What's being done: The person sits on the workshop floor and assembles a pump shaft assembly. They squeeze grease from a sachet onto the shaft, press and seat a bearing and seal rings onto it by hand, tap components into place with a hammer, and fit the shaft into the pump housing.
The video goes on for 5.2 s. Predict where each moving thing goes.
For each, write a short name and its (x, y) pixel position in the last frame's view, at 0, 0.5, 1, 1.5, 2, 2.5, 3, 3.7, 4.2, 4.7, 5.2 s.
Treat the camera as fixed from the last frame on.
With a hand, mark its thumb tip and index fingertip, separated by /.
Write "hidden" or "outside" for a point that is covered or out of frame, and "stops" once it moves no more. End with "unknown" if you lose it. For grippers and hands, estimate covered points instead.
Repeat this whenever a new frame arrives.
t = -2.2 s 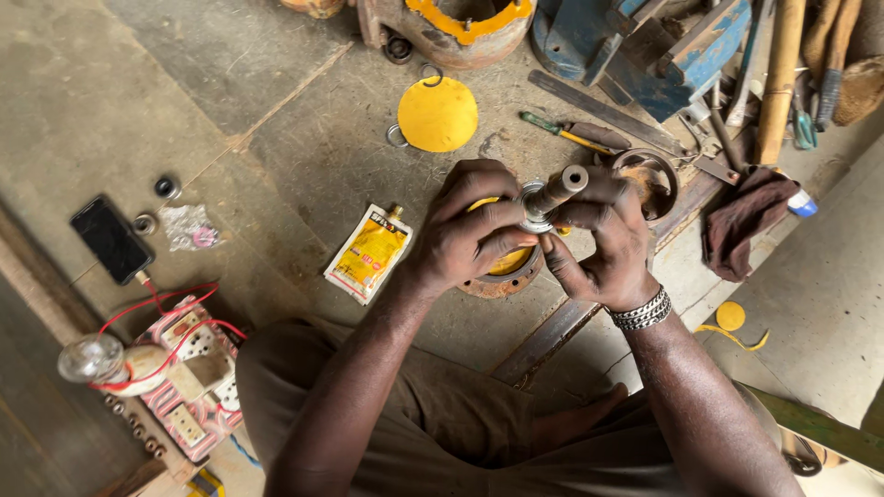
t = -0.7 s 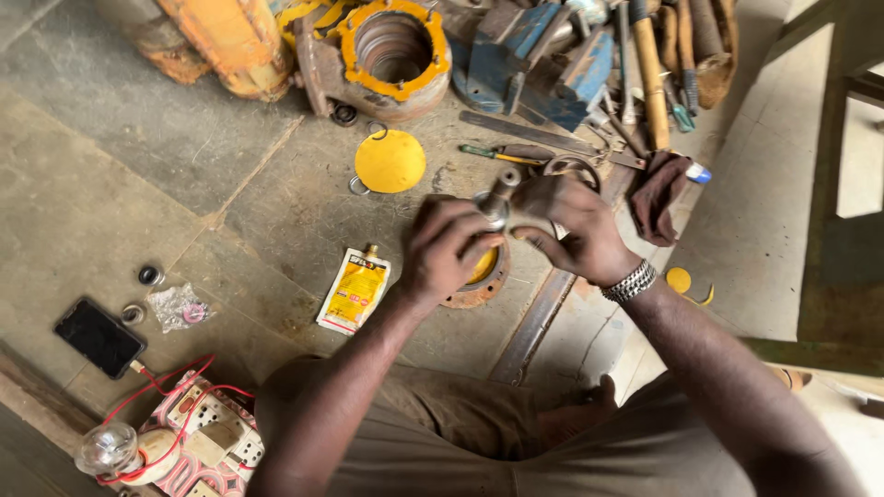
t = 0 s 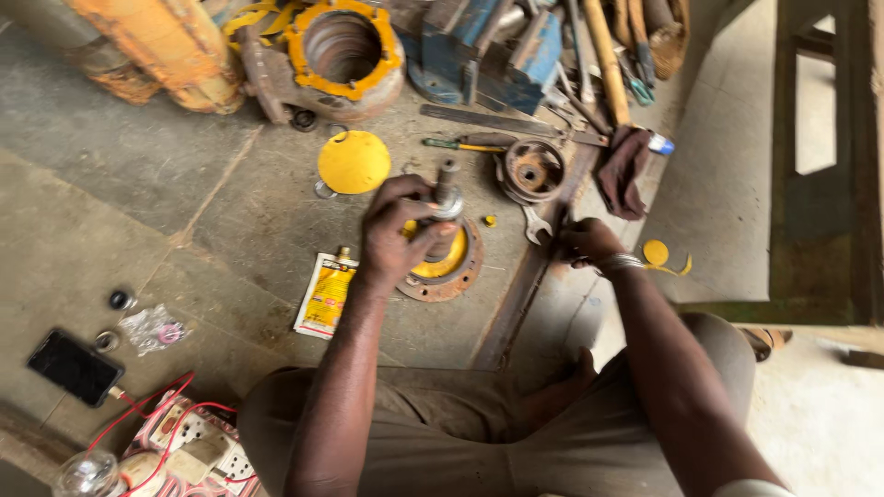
thick steel chisel: (564, 232) (529, 185) (566, 199) (534, 150) (517, 167) (517, 167) (516, 164) (509, 175) (516, 178) stops
left hand: (458, 226)/(432, 205) (466, 220)/(441, 207) (469, 219)/(448, 202) (479, 222)/(453, 207) (482, 219)/(460, 212) stops
right hand: (554, 229)/(553, 236) (533, 193)/(527, 173) (576, 216)/(549, 200) (502, 185)/(519, 141) (484, 189)/(504, 157) (478, 186)/(490, 168) (481, 177)/(501, 152) (474, 191)/(483, 175) (486, 187)/(505, 164) (476, 193)/(484, 182) (486, 191)/(503, 170)

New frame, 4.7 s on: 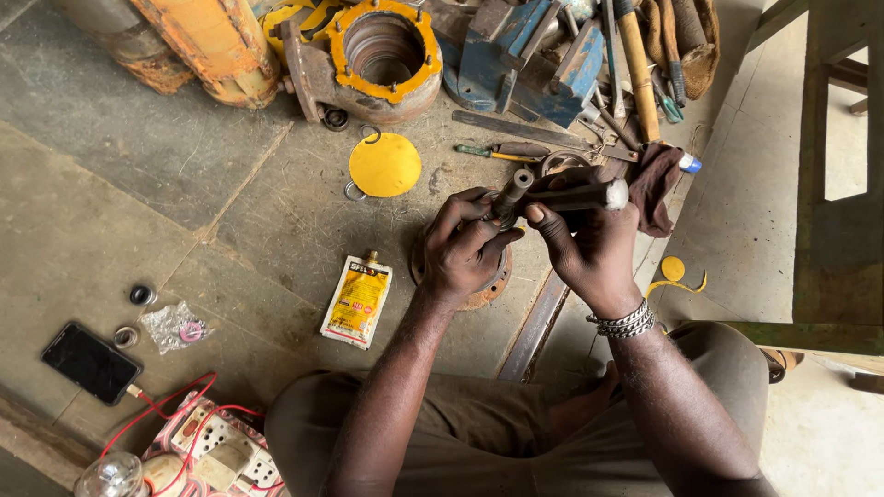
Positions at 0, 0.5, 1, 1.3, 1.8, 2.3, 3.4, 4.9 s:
thick steel chisel: (572, 197) (581, 204) (577, 202) (572, 200) (578, 203) (580, 200) (582, 197) (594, 195)
right hand: (526, 208)/(535, 197) (541, 207)/(559, 187) (538, 206)/(552, 186) (529, 209)/(536, 198) (542, 206)/(560, 188) (539, 201)/(557, 183) (541, 201)/(561, 178) (551, 201)/(574, 179)

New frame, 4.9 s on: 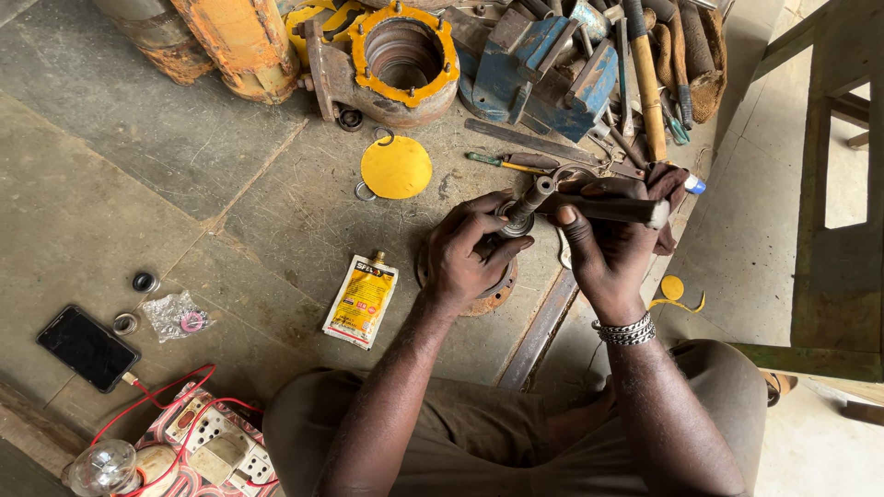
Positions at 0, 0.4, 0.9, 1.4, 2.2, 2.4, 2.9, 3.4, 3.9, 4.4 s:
pump rotor shaft with bearing and flange: (497, 244) (498, 245) (494, 240) (494, 240) (498, 237) (497, 238) (501, 237) (499, 238) (490, 246) (473, 260)
thick steel chisel: (608, 208) (593, 206) (602, 192) (550, 246) (554, 254) stops
left hand: (527, 242)/(503, 221) (522, 244)/(494, 200) (524, 240)/(498, 176) (533, 239)/(508, 192) (488, 243)/(461, 165) (515, 288)/(472, 199) (499, 259)/(450, 176) (492, 261)/(460, 177) (518, 249)/(478, 195) (511, 260)/(491, 222)
right hand: (564, 212)/(589, 192) (546, 212)/(571, 188) (573, 207)/(586, 195) (542, 241)/(553, 236) (601, 277)/(569, 214) (585, 199)/(533, 158) (606, 245)/(577, 201) (566, 274)/(542, 216) (528, 285)/(523, 235) (475, 318)/(487, 251)

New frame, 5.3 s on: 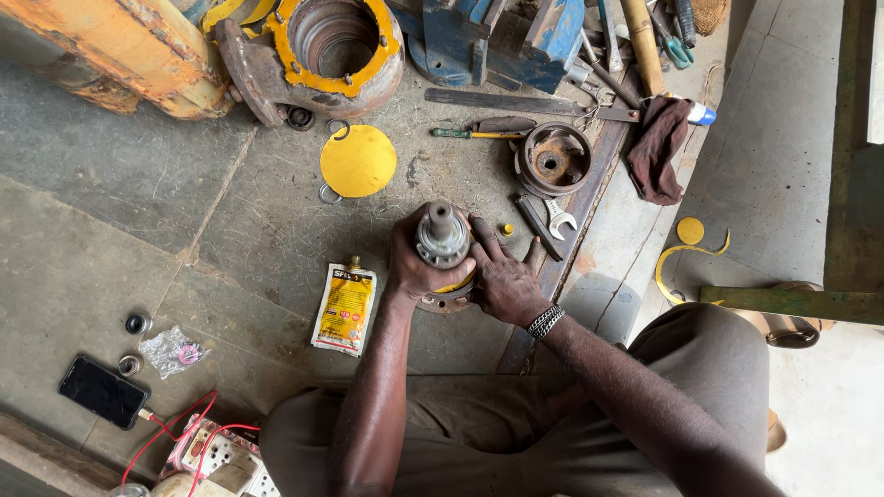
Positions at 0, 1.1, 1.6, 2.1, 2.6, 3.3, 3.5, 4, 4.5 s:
pump rotor shaft with bearing and flange: (442, 251) (436, 246) (395, 232) (330, 233) (301, 245) (297, 255) (299, 256) (308, 252) (306, 251)
left hand: (476, 261)/(467, 221) (472, 238)/(440, 212) (425, 231)/(393, 201) (312, 216)/(311, 203) (259, 228)/(282, 220) (248, 235)/(278, 223) (250, 235)/(284, 218) (257, 230)/(309, 212) (261, 227)/(306, 204)
right hand: (468, 297)/(465, 237) (464, 297)/(464, 229) (446, 304)/(468, 221) (435, 307)/(456, 208) (444, 325)/(415, 309) (455, 310)/(451, 290) (458, 308)/(457, 286) (535, 239)/(548, 231) (521, 238)/(547, 239)

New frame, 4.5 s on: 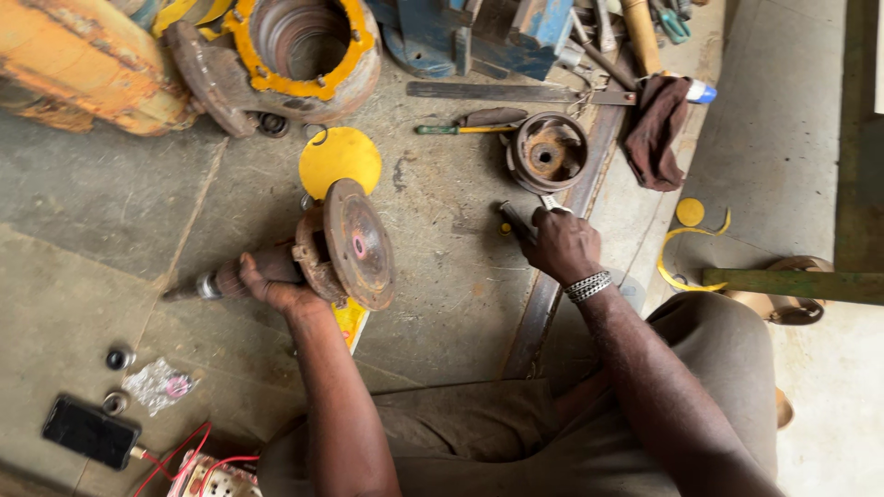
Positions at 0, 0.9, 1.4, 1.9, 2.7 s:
thin dark metal rod: (609, 68) (608, 56) (577, 136) (412, 238) (394, 248)
left hand: (238, 244)/(286, 213) (234, 248)/(273, 224) (235, 245)/(254, 213) (240, 255)/(279, 219) (243, 265)/(286, 236)
right hand: (516, 233)/(543, 232) (620, 58)/(626, 54) (589, 146)/(575, 128) (438, 249)/(413, 234) (415, 255)/(402, 246)

